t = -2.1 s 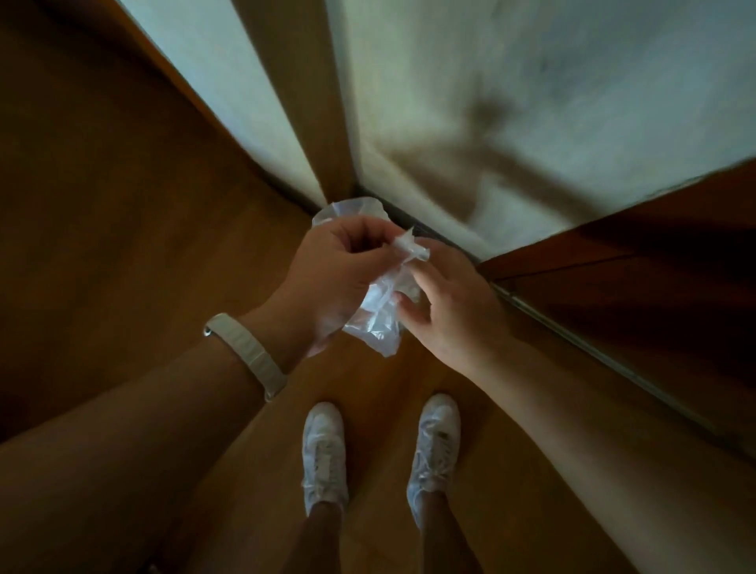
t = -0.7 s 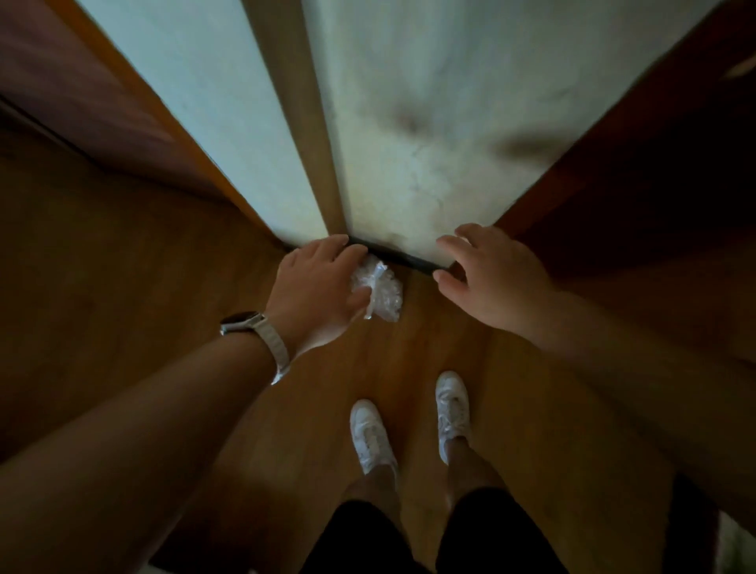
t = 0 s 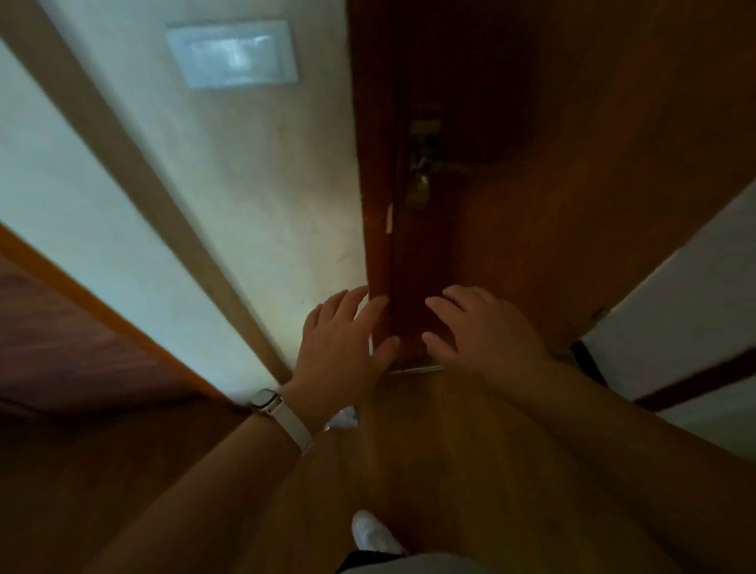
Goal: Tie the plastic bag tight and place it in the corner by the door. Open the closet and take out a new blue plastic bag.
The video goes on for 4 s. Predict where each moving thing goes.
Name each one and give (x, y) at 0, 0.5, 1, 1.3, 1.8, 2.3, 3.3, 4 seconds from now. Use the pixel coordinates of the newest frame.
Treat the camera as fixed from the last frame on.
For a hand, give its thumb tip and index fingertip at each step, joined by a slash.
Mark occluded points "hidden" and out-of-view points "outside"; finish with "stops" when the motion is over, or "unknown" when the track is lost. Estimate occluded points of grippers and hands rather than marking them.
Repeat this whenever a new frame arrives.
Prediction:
left hand: (397, 336)/(383, 297) outside unknown
right hand: (422, 329)/(427, 289) outside unknown

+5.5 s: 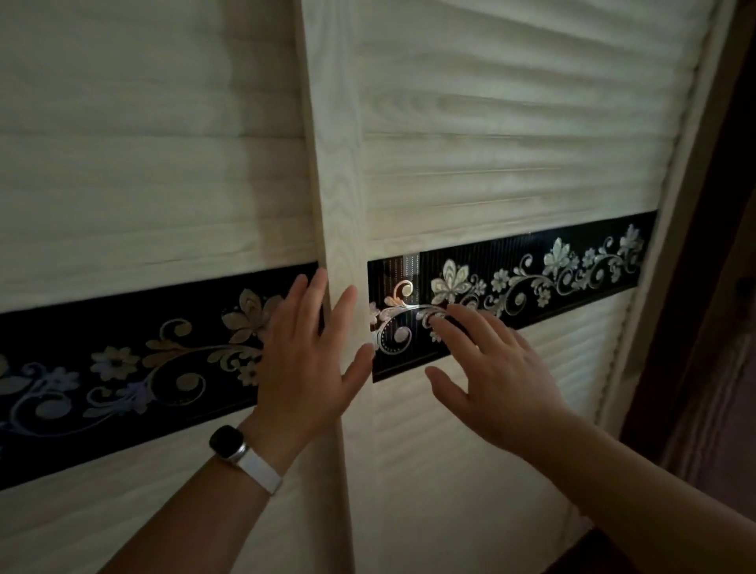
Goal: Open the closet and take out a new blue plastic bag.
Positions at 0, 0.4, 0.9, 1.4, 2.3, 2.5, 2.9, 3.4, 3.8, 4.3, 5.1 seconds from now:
white sliding closet door with black floral band: (514, 284) (505, 285) (500, 289) (531, 282) (605, 259) (614, 256) (627, 252) (606, 259) stops
left hand: (364, 341)/(342, 286) (372, 314)/(341, 261) (384, 313)/(353, 259) (431, 299)/(408, 252) (536, 277)/(526, 231) (548, 273)/(540, 228) (565, 270)/(557, 227) (554, 286)/(538, 254) (466, 329)/(450, 307) (430, 385)/(417, 370) (420, 383)/(404, 366)
right hand: (431, 369)/(438, 320) (388, 314)/(398, 268) (392, 309)/(404, 262) (436, 297)/(449, 255) (533, 272)/(546, 237) (545, 270)/(558, 235) (561, 266)/(575, 233) (572, 266)/(576, 239) (518, 298)/(514, 280) (454, 361)/(448, 357) (422, 383)/(429, 390)

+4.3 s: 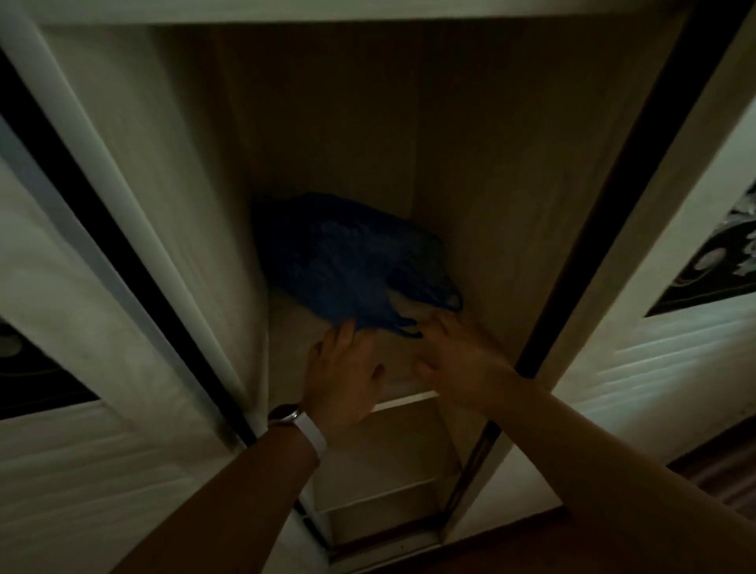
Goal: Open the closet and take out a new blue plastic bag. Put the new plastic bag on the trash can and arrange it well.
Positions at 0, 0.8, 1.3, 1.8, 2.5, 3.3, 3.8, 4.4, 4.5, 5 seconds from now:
blue plastic bag: (345, 258) (353, 262) (350, 300) (330, 331) (378, 468) hidden hidden hidden hidden hidden
left hand: (380, 371)/(373, 342) (379, 354)/(368, 322) (371, 383)/(366, 397) (318, 408)/(310, 428) outside outside unknown
right hand: (415, 356)/(421, 334) (384, 354)/(394, 363) (374, 382)/(377, 382) (478, 421)/(484, 386) (577, 503)/(572, 496) unknown

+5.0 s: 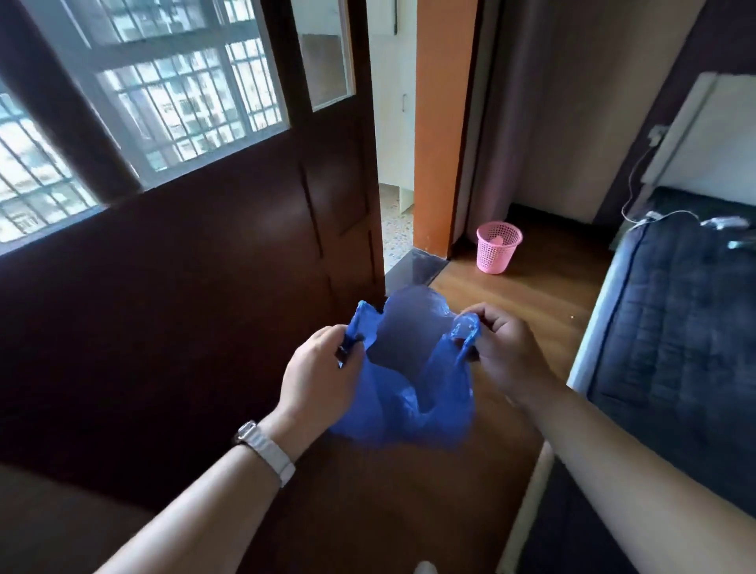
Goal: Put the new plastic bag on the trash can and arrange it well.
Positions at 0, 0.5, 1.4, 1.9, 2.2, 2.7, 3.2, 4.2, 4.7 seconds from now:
blue plastic bag: (410, 369) (500, 256) (558, 168) (626, 143) (639, 130) (617, 120) (568, 116) (518, 173) (510, 214)
left hand: (357, 342)/(355, 349) (462, 246)/(457, 252) (532, 160)/(530, 162) (601, 133)/(599, 136) (615, 118)/(612, 121) (592, 117)/(592, 113) (547, 117)/(547, 120) (509, 177)/(510, 175) (504, 221)/(504, 219)
right hand: (460, 321)/(452, 326) (543, 250)/(535, 249) (599, 166)/(592, 165) (660, 128)/(657, 132) (669, 125)/(668, 123) (643, 118)/(640, 114) (592, 112)/(590, 110) (530, 172)/(528, 171) (521, 211)/(520, 211)

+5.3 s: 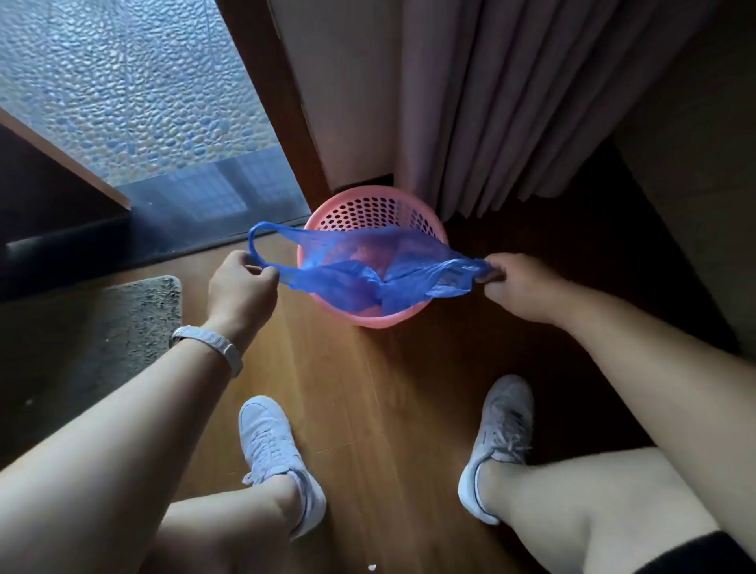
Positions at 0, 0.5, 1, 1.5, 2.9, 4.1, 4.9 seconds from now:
blue plastic bag: (376, 266) (392, 255) (384, 265) (387, 265) (379, 282) (375, 331) (372, 342)
pink perforated trash can: (373, 254) (373, 254) (373, 254) (373, 254) (373, 254) (376, 327) (369, 344)
left hand: (271, 268)/(268, 263) (364, 268)/(369, 256) (319, 250)/(309, 263) (332, 291)/(335, 286) (297, 323)/(309, 327) (300, 288)/(301, 300) (348, 308)/(346, 306)
right hand: (485, 287)/(473, 282) (390, 248)/(412, 266) (378, 330)/(394, 312) (414, 304)/(409, 308) (452, 323)/(449, 313) (437, 305)/(435, 292) (418, 290)/(418, 276)

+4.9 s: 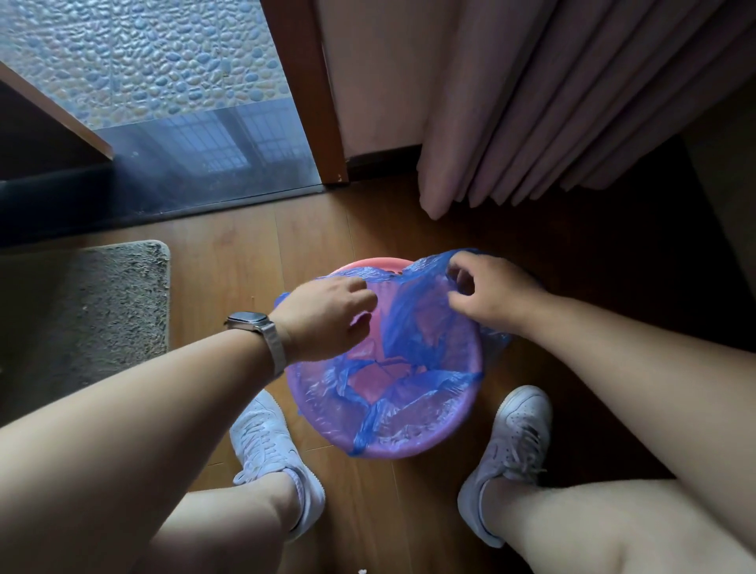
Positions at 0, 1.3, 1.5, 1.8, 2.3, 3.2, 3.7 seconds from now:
blue plastic bag: (390, 355) (390, 355) (389, 370) (390, 366) (391, 311) (374, 281) (374, 278)
pink perforated trash can: (385, 355) (385, 351) (385, 366) (390, 362) (393, 305) (368, 271) (368, 269)
left hand: (365, 314)/(362, 310) (374, 285)/(385, 242) (395, 279)/(405, 261) (382, 277)/(369, 276) (332, 243)/(319, 255) (294, 248)/(291, 262) (295, 255)/(293, 259)
right hand: (449, 296)/(450, 279) (436, 296)/(445, 278) (443, 310)/(448, 303) (433, 294)/(444, 290) (461, 271)/(467, 262) (442, 259)/(449, 259) (442, 253)/(441, 252)

